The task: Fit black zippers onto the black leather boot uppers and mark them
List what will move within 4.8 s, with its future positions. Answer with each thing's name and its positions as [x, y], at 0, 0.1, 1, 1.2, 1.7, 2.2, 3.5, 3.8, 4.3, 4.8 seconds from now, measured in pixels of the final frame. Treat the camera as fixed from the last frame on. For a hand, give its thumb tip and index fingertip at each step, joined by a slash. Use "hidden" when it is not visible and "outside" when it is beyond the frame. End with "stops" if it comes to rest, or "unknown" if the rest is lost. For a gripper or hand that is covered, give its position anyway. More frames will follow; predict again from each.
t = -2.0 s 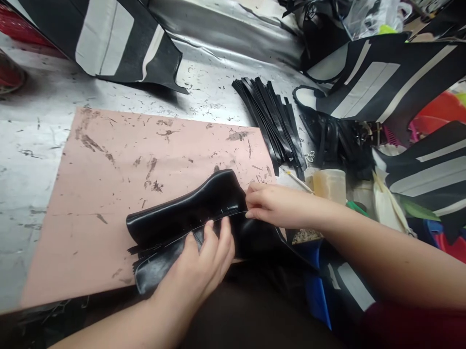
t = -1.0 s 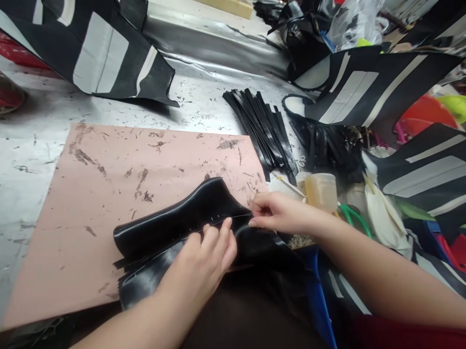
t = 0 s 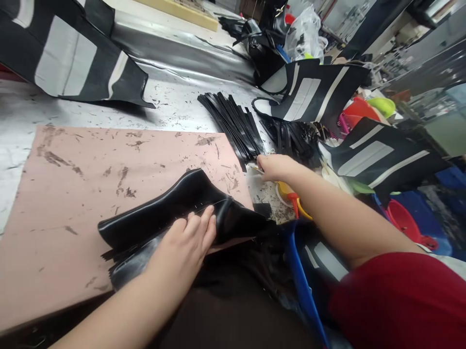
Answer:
black leather boot upper with fitted zipper: [186, 213] [191, 216] [182, 221] [180, 219] stops
white and yellow marking pen: [256, 169] [255, 171] [185, 230] [185, 231] [180, 235] [178, 237] [185, 232] stops
left hand: [199, 246]/[215, 219] [198, 250]/[211, 223] [154, 283]/[172, 252] stops
right hand: [265, 177]/[260, 166] [264, 178]/[259, 167] [173, 222]/[175, 232] [168, 228]/[172, 237] [166, 232]/[169, 239] [165, 233]/[167, 240] [172, 227]/[175, 236] stops

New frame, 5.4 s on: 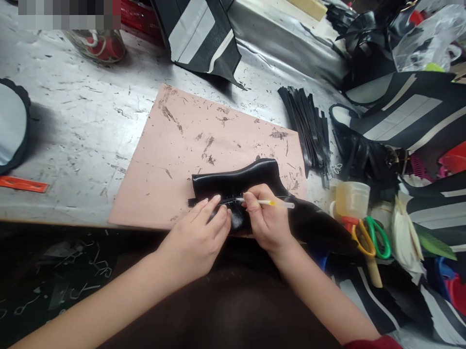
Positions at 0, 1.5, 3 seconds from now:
black leather boot upper with fitted zipper: [246, 190] [258, 204] [233, 260]
white and yellow marking pen: [267, 203] hidden [327, 176]
left hand: [217, 233]/[231, 215] [214, 232]/[217, 214] unknown
right hand: [248, 194]/[245, 204] [451, 190]/[400, 217] [293, 283]/[291, 275]

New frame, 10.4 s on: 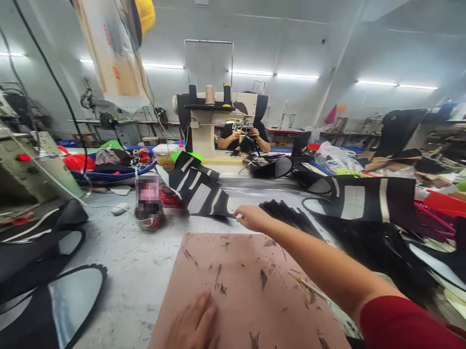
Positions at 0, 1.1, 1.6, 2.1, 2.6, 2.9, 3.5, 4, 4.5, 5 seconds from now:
black zipper: hidden hidden hidden hidden [387, 238] [368, 238] [394, 228] [420, 226] outside [266, 344]
left hand: [212, 331]/[214, 307] [210, 318]/[213, 295] unknown
right hand: [238, 220]/[233, 218] [301, 232]/[299, 226] [347, 225]/[352, 224] [352, 220]/[352, 221] [378, 224]/[378, 224] [361, 225]/[361, 229] [396, 221]/[409, 225] [421, 223]/[430, 223] outside outside

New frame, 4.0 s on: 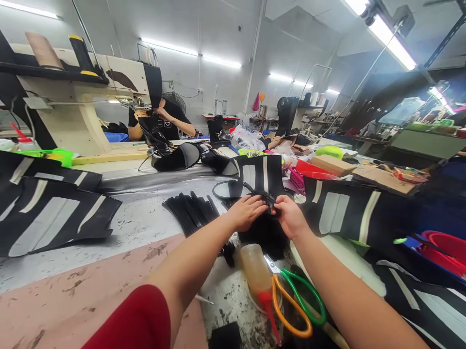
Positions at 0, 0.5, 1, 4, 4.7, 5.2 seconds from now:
black zipper: [272, 207] [313, 209] outside outside stops
black leather boot upper with gold buckle: hidden hidden hidden hidden outside [61, 325]
left hand: [251, 220]/[265, 210] [248, 236]/[257, 213] outside unknown
right hand: [273, 204]/[279, 202] [311, 211]/[312, 204] outside unknown

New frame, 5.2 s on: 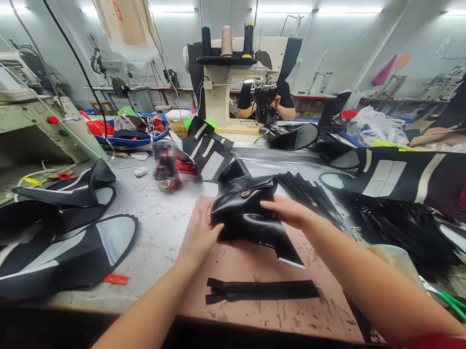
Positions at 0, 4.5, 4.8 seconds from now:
black leather boot upper with gold buckle: [249, 211] [255, 238] [253, 236]
left hand: [223, 222]/[207, 201] [252, 343]/[252, 287] outside/[262, 300]
right hand: [258, 207]/[255, 203] [288, 288]/[292, 288] [290, 288]/[299, 292]

